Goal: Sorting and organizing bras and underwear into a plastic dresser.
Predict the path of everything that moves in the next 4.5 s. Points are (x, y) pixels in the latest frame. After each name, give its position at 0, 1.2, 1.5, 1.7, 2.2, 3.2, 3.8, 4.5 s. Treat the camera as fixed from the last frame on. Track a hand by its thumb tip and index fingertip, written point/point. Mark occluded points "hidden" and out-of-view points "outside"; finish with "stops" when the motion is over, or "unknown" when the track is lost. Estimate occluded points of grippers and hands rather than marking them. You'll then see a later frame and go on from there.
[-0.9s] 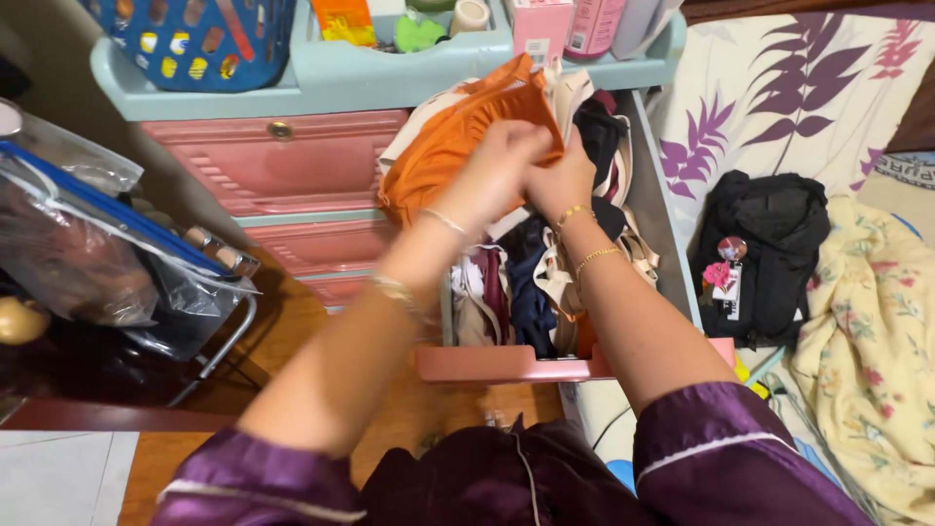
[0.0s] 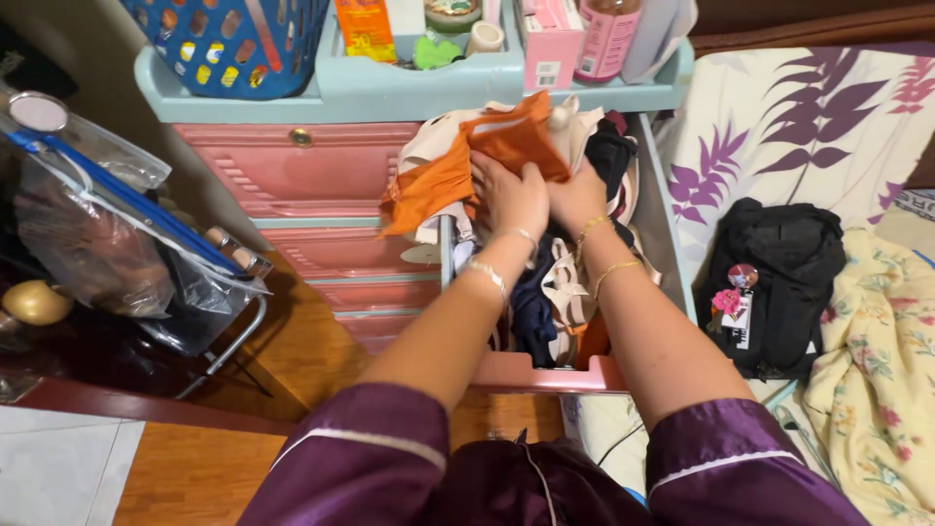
bundle of orange and beige underwear: (485, 158) (498, 164) (496, 151) (494, 152) (487, 154) (499, 144) (497, 152) (517, 136)
left hand: (529, 155)/(468, 145) (517, 159)/(505, 154) (530, 145)/(524, 163) (557, 152)/(509, 166) (541, 179)/(515, 183) (546, 146)/(524, 153) (539, 171)/(525, 175) (544, 175)/(534, 128)
right hand: (533, 172)/(558, 158) (546, 195)/(556, 171) (544, 176)/(546, 182) (545, 175)/(547, 170) (543, 194)/(547, 187) (548, 172)/(558, 174) (545, 178)/(562, 155) (672, 177)/(707, 166)

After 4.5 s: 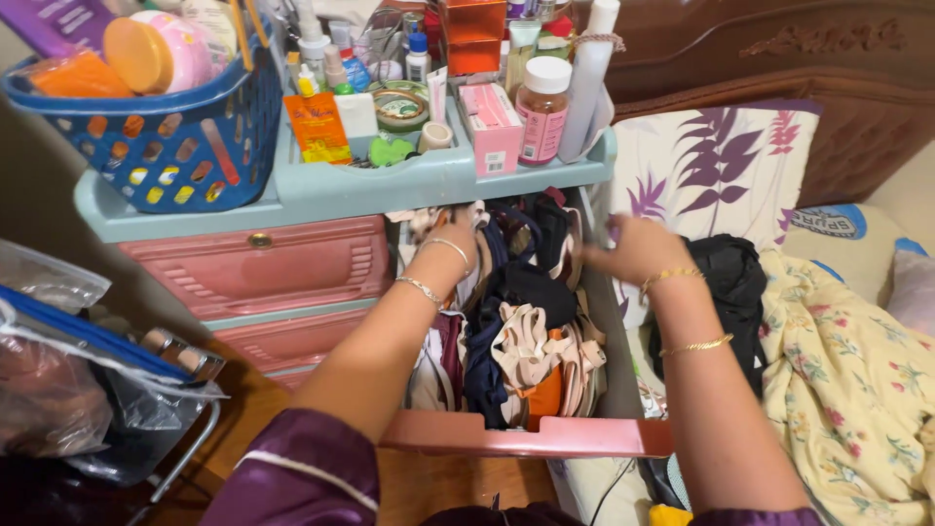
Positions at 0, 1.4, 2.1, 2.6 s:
bundle of orange and beige underwear: (435, 229) (442, 240) (442, 240) (444, 255)
left hand: (471, 255)/(454, 212) (593, 296)/(590, 283) (570, 300)/(564, 261) (475, 268)/(448, 225)
right hand: (581, 251)/(609, 235) (600, 293)/(588, 265) (593, 300)/(605, 272) (596, 302)/(602, 269)

